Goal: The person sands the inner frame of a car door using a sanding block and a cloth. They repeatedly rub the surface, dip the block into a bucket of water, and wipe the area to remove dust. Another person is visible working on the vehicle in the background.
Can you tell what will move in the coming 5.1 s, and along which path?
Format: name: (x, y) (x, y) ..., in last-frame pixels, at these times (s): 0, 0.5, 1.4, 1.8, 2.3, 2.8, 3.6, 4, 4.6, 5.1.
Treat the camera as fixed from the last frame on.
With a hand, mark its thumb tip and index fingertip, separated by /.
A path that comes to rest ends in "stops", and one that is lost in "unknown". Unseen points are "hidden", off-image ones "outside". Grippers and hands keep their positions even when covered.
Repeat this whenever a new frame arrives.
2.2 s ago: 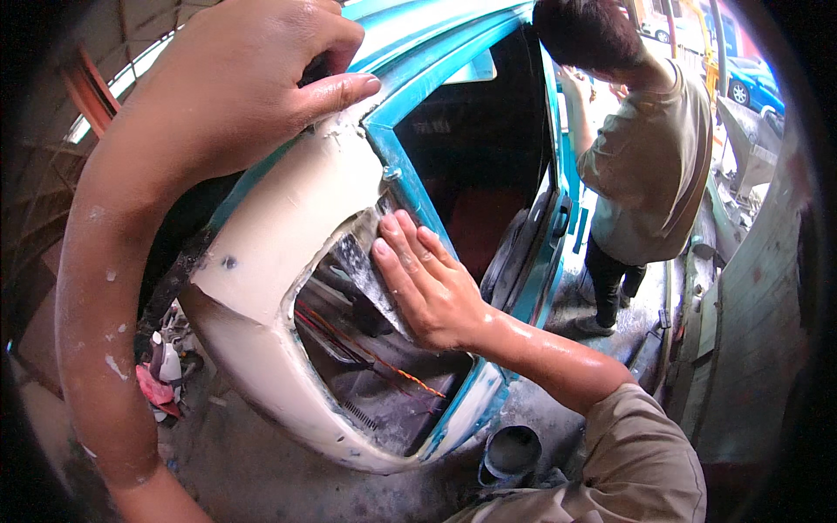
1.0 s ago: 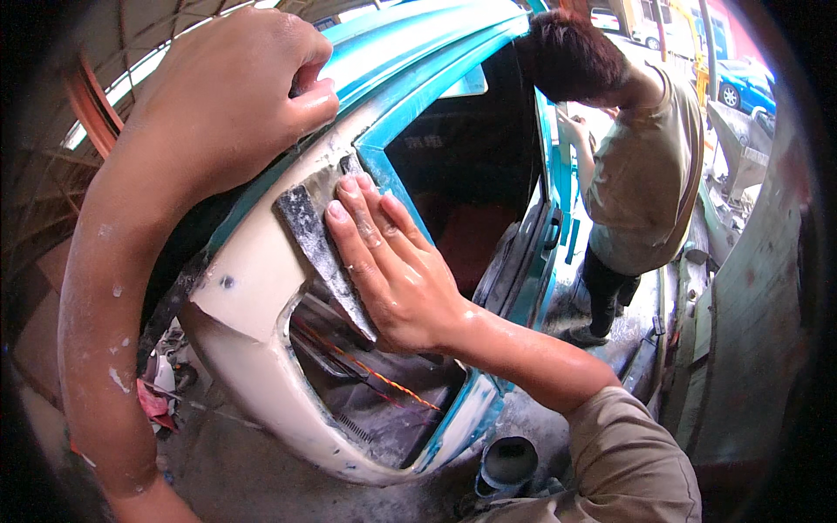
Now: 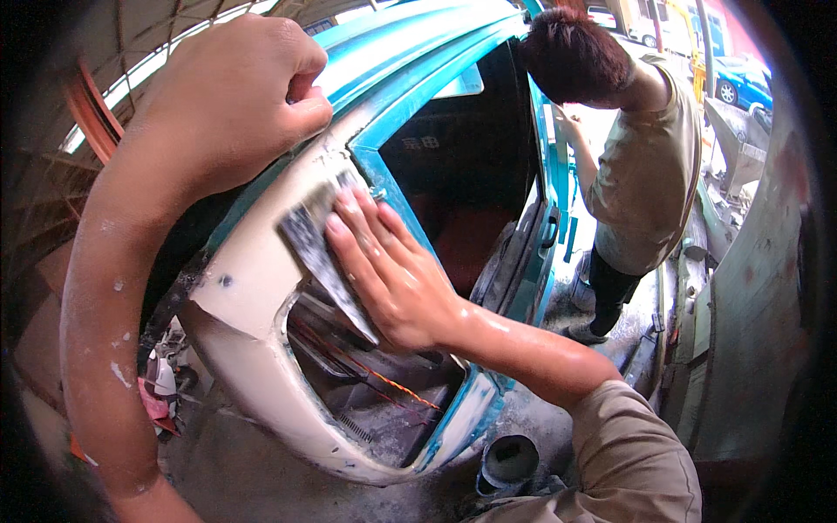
sanding block wrapped in grey sandpaper: (340, 254) (368, 284) (330, 249) (330, 250) (360, 276) (354, 285) (346, 252) (426, 262) (363, 264) (356, 257)
dark blue cloth: hidden hidden (285, 88) (285, 88) hidden hidden hidden hidden hidden (276, 107)
left hand: (308, 88)/(272, 93) (307, 90)/(267, 84) (307, 93)/(268, 87) (308, 97)/(267, 92) (311, 91)/(273, 94) (304, 103)/(272, 107) (316, 119)/(274, 108) (318, 115)/(288, 110) (319, 110)/(285, 102) (274, 104)/(250, 100)
right hand: (365, 290)/(340, 224) (376, 309)/(358, 245) (359, 287)/(340, 218) (362, 290)/(341, 221) (372, 302)/(353, 230) (375, 304)/(352, 246) (367, 286)/(347, 211) (411, 315)/(419, 217) (366, 302)/(334, 253) (344, 312)/(309, 241)

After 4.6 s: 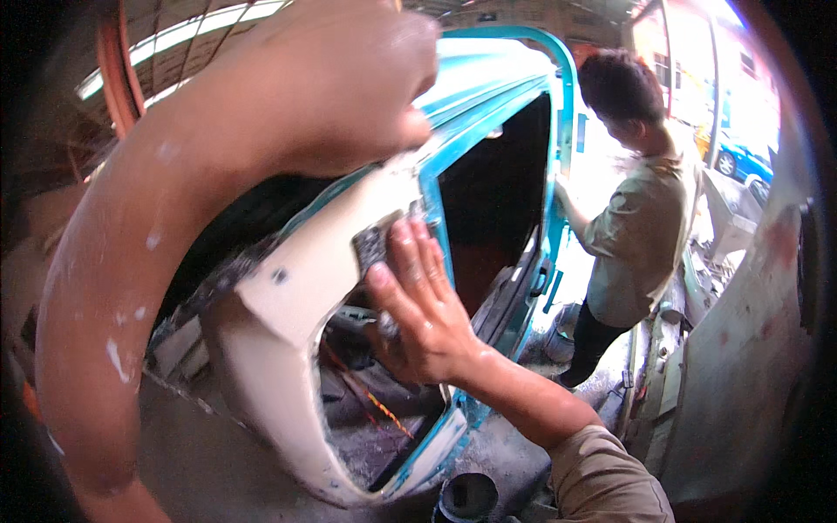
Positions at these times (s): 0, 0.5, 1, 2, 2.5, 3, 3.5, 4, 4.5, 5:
sanding block wrapped in grey sandpaper: (390, 281) (386, 273) (370, 283) (374, 305) (346, 261) (366, 292) (354, 281) (353, 258) (397, 300) (377, 256)
dark blue cloth: hidden (349, 103) (344, 110) (361, 89) (331, 56) (345, 69) (345, 70) hidden hidden hidden
left hand: (395, 119)/(363, 101) (347, 100)/(327, 87) (363, 110)/(338, 95) (383, 101)/(343, 91) (348, 75)/(317, 64) (382, 97)/(335, 88) (376, 95)/(330, 86) (372, 102)/(344, 84) (392, 110)/(360, 93) (384, 91)/(363, 78)
right hand: (380, 321)/(369, 265) (361, 327)/(350, 247) (371, 326)/(353, 244) (365, 321)/(357, 248) (342, 314)/(338, 229) (366, 331)/(350, 258) (355, 335)/(338, 262) (357, 311)/(343, 236) (386, 311)/(379, 252) (381, 291)/(367, 225)

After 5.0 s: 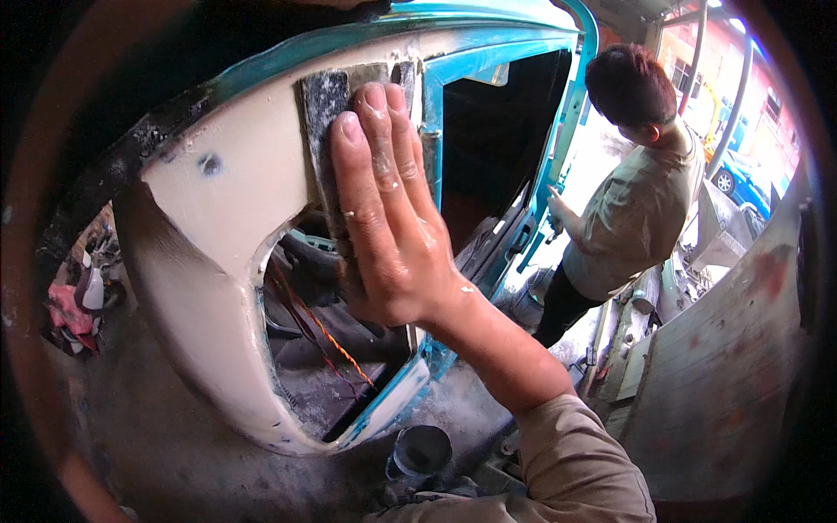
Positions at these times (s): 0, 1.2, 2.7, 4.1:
sanding block wrapped in grey sandpaper: (356, 177) (367, 226) (370, 260) (518, 404)
left hand: outside outside outside (443, 309)/(437, 312)
right hand: (356, 221)/(349, 134) (356, 252)/(350, 179) (375, 293)/(371, 245) (510, 411)/(530, 373)

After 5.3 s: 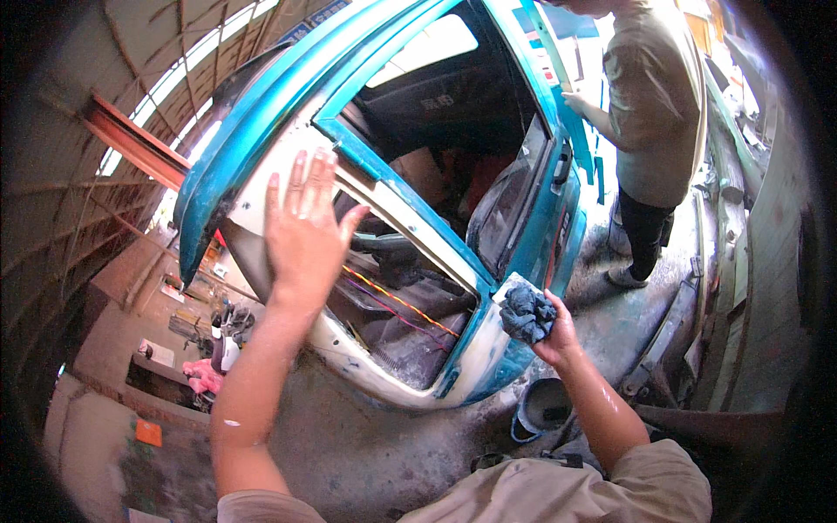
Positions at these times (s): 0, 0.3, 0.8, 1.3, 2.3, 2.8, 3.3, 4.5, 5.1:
sanding block wrapped in grey sandpaper: (517, 294) (517, 294) (521, 302) (518, 305) (505, 394) (550, 424) (583, 437) (562, 434) (418, 332)
dark blue cloth: (527, 315) (527, 315) (533, 324) (532, 329) (505, 411) (517, 426) (555, 416) (527, 425) (303, 366)
left hand: (362, 205)/(322, 150) (353, 197)/(310, 138) (318, 251)/(268, 193) (342, 257)/(291, 198) (468, 433)/(469, 390) (519, 408)/(521, 410) (555, 421)/(553, 410) (523, 428)/(531, 414) (292, 373)/(289, 338)
right hand: (547, 288)/(517, 289) (547, 291)/(518, 293) (553, 299)/(525, 300) (549, 307)/(522, 306) (525, 402)/(509, 391) (544, 423)/(559, 399) (581, 442)/(592, 426) (565, 448)/(576, 421) (409, 354)/(426, 301)

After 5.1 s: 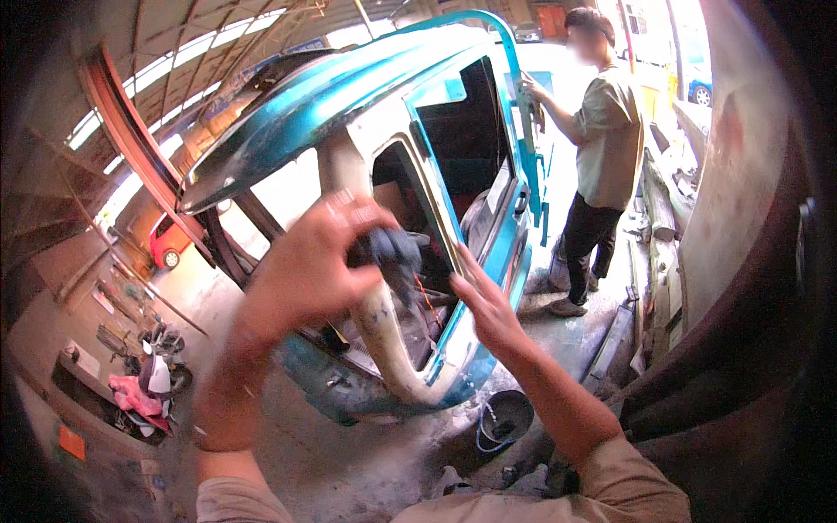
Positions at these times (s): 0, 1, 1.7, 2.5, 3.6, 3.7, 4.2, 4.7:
sanding block wrapped in grey sandpaper: (458, 265) (370, 115) (426, 114) (396, 124) (383, 116) (394, 135) (406, 115) (391, 125)
dark blue cloth: (390, 256) (316, 82) (329, 55) (336, 37) (328, 27) (350, 34) (340, 32) (337, 33)
left hand: (370, 270)/(386, 224) (309, 86)/(296, 55) (321, 59)/(304, 41) (342, 47)/(331, 29) (342, 41)/(339, 28) (355, 49)/(353, 34) (351, 49)/(342, 28) (354, 52)/(341, 27)
right hand: (455, 279)/(460, 244) (341, 135)/(374, 111) (416, 122)/(416, 116) (388, 128)/(381, 116) (393, 137)/(385, 121) (387, 145)/(383, 126) (418, 140)/(407, 134) (401, 139)/(389, 128)

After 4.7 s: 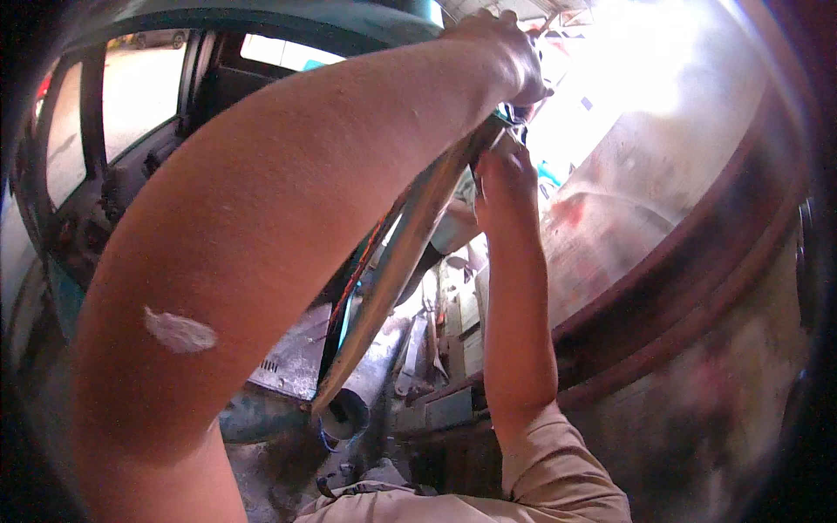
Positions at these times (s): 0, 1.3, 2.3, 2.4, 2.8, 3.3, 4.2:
sanding block wrapped in grey sandpaper: (489, 146) (480, 139) (446, 106) (442, 101) (433, 99) (448, 108) (465, 132)
dark blue cloth: (535, 58) (508, 71) (479, 62) (474, 58) (477, 63) (490, 66) (495, 70)
left hand: (543, 92)/(529, 50) (518, 85)/(509, 37) (499, 52)/(488, 32) (495, 49)/(486, 31) (498, 52)/(490, 35) (509, 60)/(497, 37) (516, 73)/(499, 38)
right hand: (487, 162)/(486, 146) (467, 146)/(468, 129) (418, 107)/(456, 105) (420, 104)/(455, 106) (428, 104)/(440, 102) (428, 120)/(443, 109) (446, 150)/(469, 119)

